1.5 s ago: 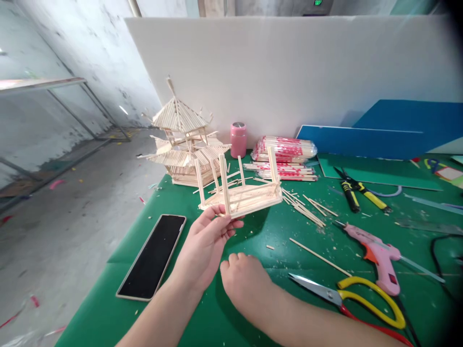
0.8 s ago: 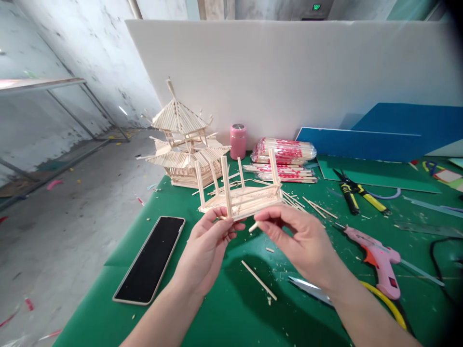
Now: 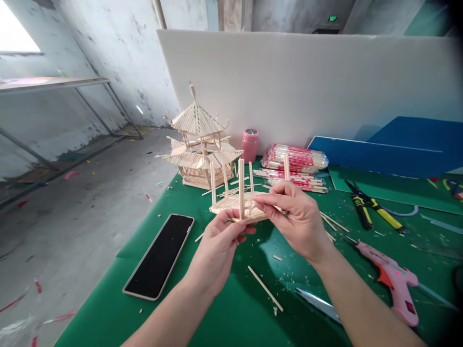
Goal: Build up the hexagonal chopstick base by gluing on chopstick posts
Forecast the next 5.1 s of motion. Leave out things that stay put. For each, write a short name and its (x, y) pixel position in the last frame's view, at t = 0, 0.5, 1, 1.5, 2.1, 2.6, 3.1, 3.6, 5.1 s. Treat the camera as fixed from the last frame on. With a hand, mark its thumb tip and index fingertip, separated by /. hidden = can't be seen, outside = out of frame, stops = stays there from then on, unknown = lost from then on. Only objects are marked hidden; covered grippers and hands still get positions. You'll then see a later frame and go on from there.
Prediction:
short chopstick piece: (252, 205) (250, 205) (249, 203) (248, 203) (248, 204) (250, 208) (249, 212) (249, 217) hidden
left hand: (247, 219)/(246, 214) (246, 219)/(247, 214) (246, 218)/(247, 214) (246, 218)/(247, 213) (246, 219)/(245, 214) (246, 219)/(244, 215) (248, 219)/(245, 218) (245, 224)/(242, 224) (249, 240)/(238, 244)
right hand: (263, 206)/(252, 199) (261, 206)/(250, 201) (260, 204)/(248, 197) (260, 204)/(247, 196) (259, 203)/(249, 194) (264, 206)/(269, 195) (257, 209)/(255, 211) (261, 219)/(264, 212) (252, 241)/(246, 233)

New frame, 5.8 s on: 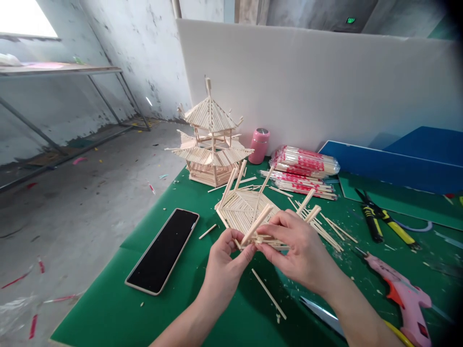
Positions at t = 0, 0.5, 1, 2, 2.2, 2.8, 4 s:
hexagonal chopstick base with posts: (254, 212) (255, 212) (254, 212) (265, 210) (266, 209) (262, 209) (260, 210)
left hand: (257, 243)/(247, 247) (258, 244)/(247, 247) (258, 244)/(247, 247) (255, 225)/(247, 223) (256, 225)/(247, 221) (258, 227)/(250, 230) (257, 228)/(248, 233)
right hand: (264, 245)/(256, 234) (264, 243)/(256, 234) (263, 244)/(256, 234) (304, 242)/(298, 226) (301, 241)/(296, 227) (269, 227)/(263, 212) (267, 227)/(259, 217)

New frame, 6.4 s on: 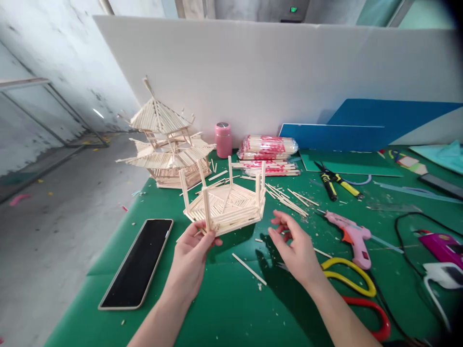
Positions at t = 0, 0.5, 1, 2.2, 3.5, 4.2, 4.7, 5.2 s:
hexagonal chopstick base with posts: (226, 204) (226, 195) (243, 200) (246, 187) (245, 191) (255, 196) (256, 213) (250, 213)
left hand: (218, 231)/(211, 226) (213, 212)/(209, 211) (229, 216)/(225, 216) (207, 197)/(213, 194) (205, 206)/(213, 202) (227, 210)/(233, 209) (228, 236)/(231, 229) (233, 252)/(232, 232)
right hand: (273, 230)/(274, 215) (258, 210)/(257, 192) (279, 216)/(276, 201) (272, 224)/(270, 196) (269, 225)/(267, 198) (287, 217)/(285, 198) (291, 242)/(289, 223) (285, 248)/(277, 233)

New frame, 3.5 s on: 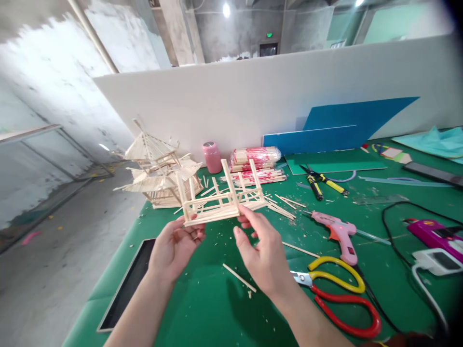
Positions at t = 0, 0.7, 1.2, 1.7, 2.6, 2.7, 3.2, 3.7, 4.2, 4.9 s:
hexagonal chopstick base with posts: (223, 203) (232, 207) (236, 222) (235, 223) (239, 223) (239, 223) (242, 221) (244, 217) (242, 219) (235, 224)
left hand: (187, 221)/(193, 217) (206, 223)/(211, 221) (208, 247)/(213, 240) (217, 262)/(219, 243) (201, 289)/(196, 284) (203, 299)/(193, 311) (259, 265)/(264, 246) (262, 255)/(261, 239) (262, 275)/(268, 258) (228, 266)/(227, 251)
right hand: (240, 231)/(237, 207) (258, 223)/(259, 205) (267, 245)/(266, 228) (268, 252)/(261, 239) (339, 262)/(345, 280) (351, 267)/(356, 292) (287, 246)/(281, 231) (280, 242)/(271, 230) (284, 243)/(279, 230) (239, 268)/(229, 254)

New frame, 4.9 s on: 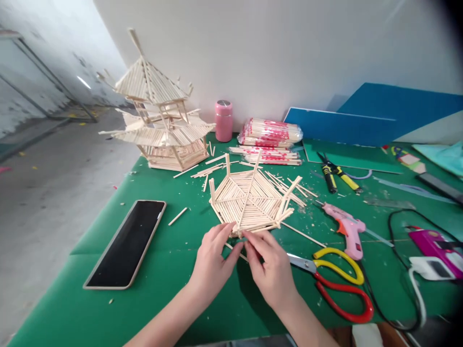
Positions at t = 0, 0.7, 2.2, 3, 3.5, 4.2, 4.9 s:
hexagonal chopstick base with posts: (247, 200) (244, 198) (243, 192) (245, 191) (245, 191) (252, 194) (252, 197)
left hand: (236, 242)/(236, 227) (233, 236)/(239, 231) (222, 208)/(217, 203) (227, 192)/(223, 197) (227, 193)/(224, 200) (236, 202)/(234, 210) (246, 221)/(241, 226)
right hand: (250, 247)/(240, 231) (253, 250)/(243, 233) (278, 227)/(268, 202) (282, 228)/(280, 198) (280, 228)/(273, 201) (296, 217)/(280, 208) (283, 216)/(280, 216)

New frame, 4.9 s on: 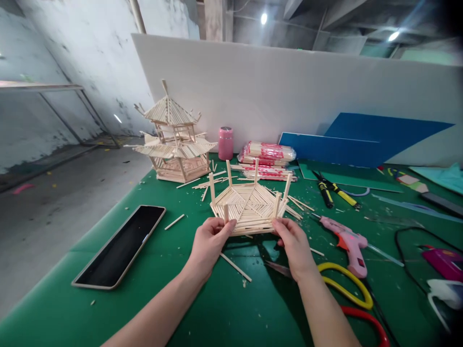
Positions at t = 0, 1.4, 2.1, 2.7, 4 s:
medium-length cut chopstick: (236, 267) (236, 267) (244, 276) (234, 285) (225, 268)
long chopstick: (316, 251) (316, 251) (316, 251) (316, 251) (297, 238)
left hand: (237, 220)/(233, 229) (231, 225)/(231, 225) (239, 288)/(246, 271) (228, 287)/(238, 275) (187, 252)/(195, 230)
right hand: (273, 219)/(273, 222) (279, 217)/(269, 225) (259, 250)/(246, 237) (254, 234)/(249, 234) (311, 241)/(308, 239)

